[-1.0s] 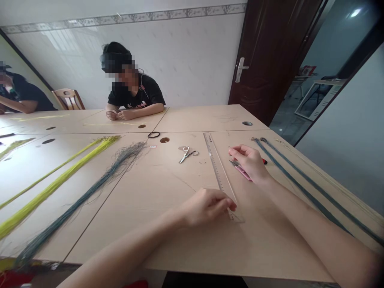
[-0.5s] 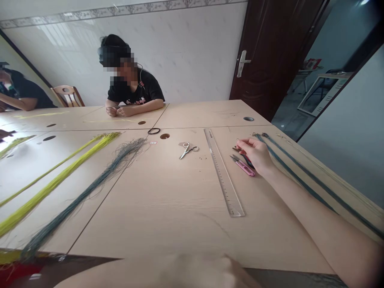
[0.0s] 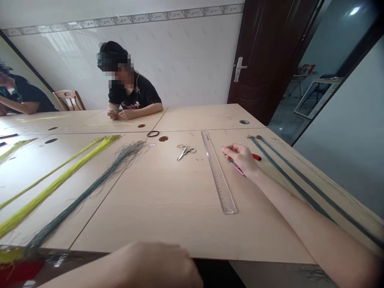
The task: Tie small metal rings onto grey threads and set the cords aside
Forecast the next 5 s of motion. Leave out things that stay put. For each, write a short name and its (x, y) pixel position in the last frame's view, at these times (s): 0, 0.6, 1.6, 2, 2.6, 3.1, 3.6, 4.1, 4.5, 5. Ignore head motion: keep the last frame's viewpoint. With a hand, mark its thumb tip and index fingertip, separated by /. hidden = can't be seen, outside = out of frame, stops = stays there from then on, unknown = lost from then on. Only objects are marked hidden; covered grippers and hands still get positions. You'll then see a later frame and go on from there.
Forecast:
left hand: outside (203, 167)/(206, 172) (203, 172)/(202, 179) (204, 171)/(207, 178) (204, 171)/(204, 177) (203, 173)/(203, 178) stops
right hand: (222, 149)/(223, 152) (206, 166)/(202, 169) (204, 171)/(202, 174) (205, 171)/(204, 173) (206, 170)/(204, 172) (206, 171)/(205, 174) stops

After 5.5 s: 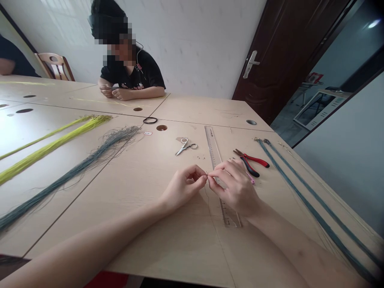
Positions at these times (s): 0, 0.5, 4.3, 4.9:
clear plastic ruler: (220, 170) (220, 170) (259, 183) (255, 185)
single grey thread: (206, 190) (206, 190) (203, 201) (200, 206)
right hand: (211, 176)/(211, 178) (212, 177)/(212, 181) (252, 184)/(246, 183) (227, 190)/(229, 178)

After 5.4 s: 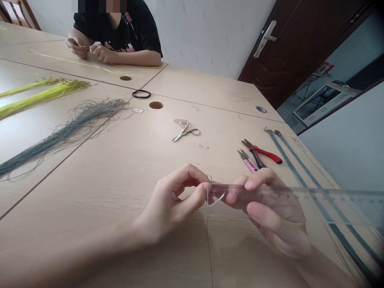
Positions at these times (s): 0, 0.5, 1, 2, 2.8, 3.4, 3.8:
clear plastic ruler: (303, 206) (302, 205) (300, 204) (304, 199) (238, 168) (226, 166) (226, 166)
single grey thread: (208, 224) (203, 224) (204, 223) (207, 221) (201, 212) (202, 214) (202, 230)
left hand: (207, 185)/(207, 194) (205, 188)/(208, 196) (207, 189)/(211, 196) (208, 189)/(211, 197) (206, 175)/(204, 186) (208, 178)/(206, 190) (214, 196)/(210, 206)
right hand: (249, 203)/(253, 192) (251, 203)/(255, 193) (252, 202)/(258, 193) (257, 201)/(260, 190) (227, 178)/(238, 193) (239, 166)/(250, 182) (225, 195)/(217, 190)

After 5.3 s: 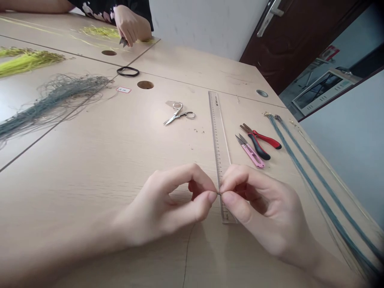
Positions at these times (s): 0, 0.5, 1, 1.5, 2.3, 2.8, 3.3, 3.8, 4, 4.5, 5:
single grey thread: (193, 230) (192, 241) (186, 244) (186, 244) (187, 243) (188, 242) (186, 247) (185, 248) (185, 247) (186, 248) (188, 236)
small metal ring: (218, 193) (219, 197) (220, 202) (220, 202) (221, 202) (221, 202) (221, 205) (220, 205) (220, 204) (220, 204) (216, 195)
left hand: (209, 197)/(211, 203) (210, 202)/(216, 209) (210, 204)/(215, 214) (209, 204)/(216, 216) (212, 204)/(215, 215) (211, 206)/(213, 213) (210, 207)/(211, 215) (210, 207)/(211, 216) (210, 207)/(212, 215) (210, 207)/(211, 218) (211, 193)/(209, 204)
right hand: (224, 193)/(227, 202) (224, 201)/(224, 204) (226, 202)/(225, 209) (226, 204)/(225, 209) (227, 205)/(226, 212) (226, 204)/(225, 208) (226, 204)/(223, 208) (227, 204)/(224, 210) (227, 205)/(223, 209) (225, 205)/(223, 209) (225, 200)/(220, 193)

